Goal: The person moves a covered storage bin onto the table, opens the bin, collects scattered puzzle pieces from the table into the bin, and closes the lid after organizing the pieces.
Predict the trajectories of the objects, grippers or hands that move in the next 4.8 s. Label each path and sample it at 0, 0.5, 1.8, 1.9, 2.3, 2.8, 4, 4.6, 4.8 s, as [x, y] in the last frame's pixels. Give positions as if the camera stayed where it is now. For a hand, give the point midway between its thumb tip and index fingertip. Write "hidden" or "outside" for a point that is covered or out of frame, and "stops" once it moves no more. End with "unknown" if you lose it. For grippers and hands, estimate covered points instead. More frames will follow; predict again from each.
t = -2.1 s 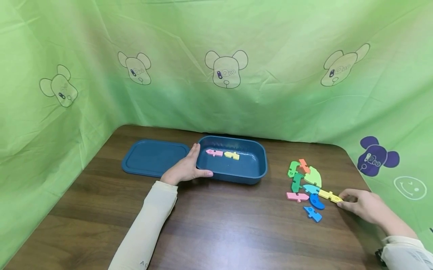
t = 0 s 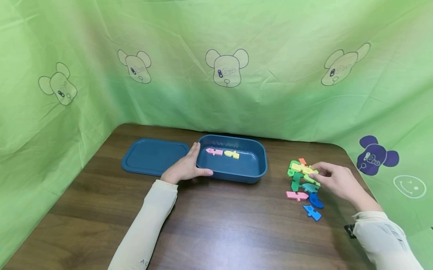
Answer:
yellow puzzle piece: [303, 170] [290, 164] [265, 155] [263, 154] [257, 153] [251, 151] [249, 150] [245, 158] [245, 158]
right hand: [322, 174] [308, 168] [283, 158] [281, 157] [274, 155] [268, 153] [266, 151] [278, 147] [291, 149]

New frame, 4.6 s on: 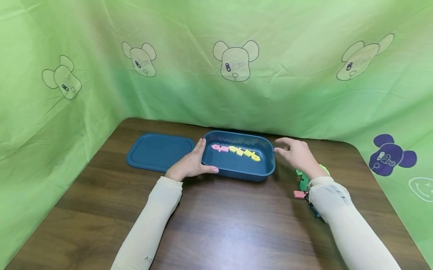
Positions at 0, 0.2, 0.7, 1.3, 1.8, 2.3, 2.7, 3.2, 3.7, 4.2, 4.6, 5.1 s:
right hand: [287, 145] [300, 148] [334, 166] [340, 197] [345, 203] [346, 201] [346, 198] [343, 196] [341, 197] [343, 202] [341, 206] [337, 206]

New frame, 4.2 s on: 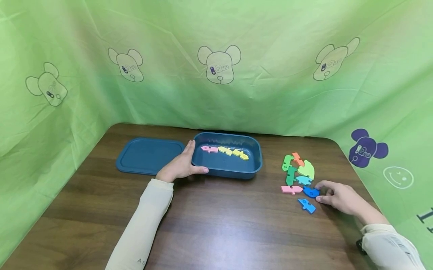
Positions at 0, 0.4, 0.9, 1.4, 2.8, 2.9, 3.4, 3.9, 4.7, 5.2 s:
dark blue curved puzzle piece: [311, 192] [308, 193] [307, 191] [305, 183] [261, 163] [260, 163] [255, 163] [253, 163] [244, 166] [244, 166]
right hand: [326, 194] [324, 197] [320, 198] [319, 189] [276, 169] [275, 169] [270, 167] [269, 166] [268, 165] [281, 164]

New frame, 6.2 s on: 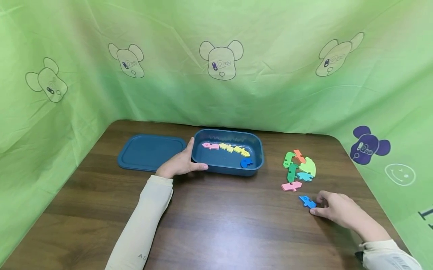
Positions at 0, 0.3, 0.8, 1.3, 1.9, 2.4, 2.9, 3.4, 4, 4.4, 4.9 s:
blue pointed puzzle piece: [308, 202] [307, 201] [304, 199] [294, 187] [282, 173] [282, 153] [276, 144] [258, 144] [246, 146] [242, 147] [239, 156]
right hand: [324, 207] [324, 206] [321, 203] [312, 192] [299, 178] [299, 158] [294, 150] [275, 148] [262, 149] [257, 150] [259, 147]

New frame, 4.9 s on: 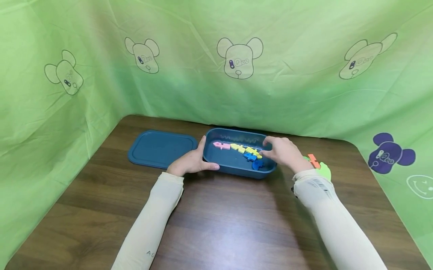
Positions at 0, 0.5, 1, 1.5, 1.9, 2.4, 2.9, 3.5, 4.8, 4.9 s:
pink puzzle piece: [304, 193] [304, 193] [304, 193] [308, 195] [306, 196] [299, 186] [288, 174] [265, 167] [246, 162] [245, 162]
right hand: [273, 149] [307, 160] [327, 191] [324, 198] [322, 199] [317, 191] [306, 179] [283, 172] [263, 166] [263, 165]

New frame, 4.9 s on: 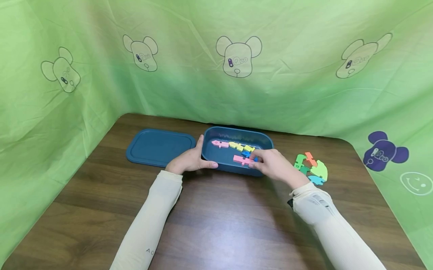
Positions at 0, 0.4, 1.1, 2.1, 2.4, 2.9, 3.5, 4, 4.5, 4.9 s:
dark green puzzle piece: [304, 170] [304, 170] [304, 170] [305, 176] [301, 182] [301, 183] [288, 160] [252, 154] [226, 155] [218, 154]
right hand: [261, 163] [261, 163] [291, 159] [320, 189] [320, 192] [319, 191] [306, 168] [271, 161] [245, 159] [238, 159]

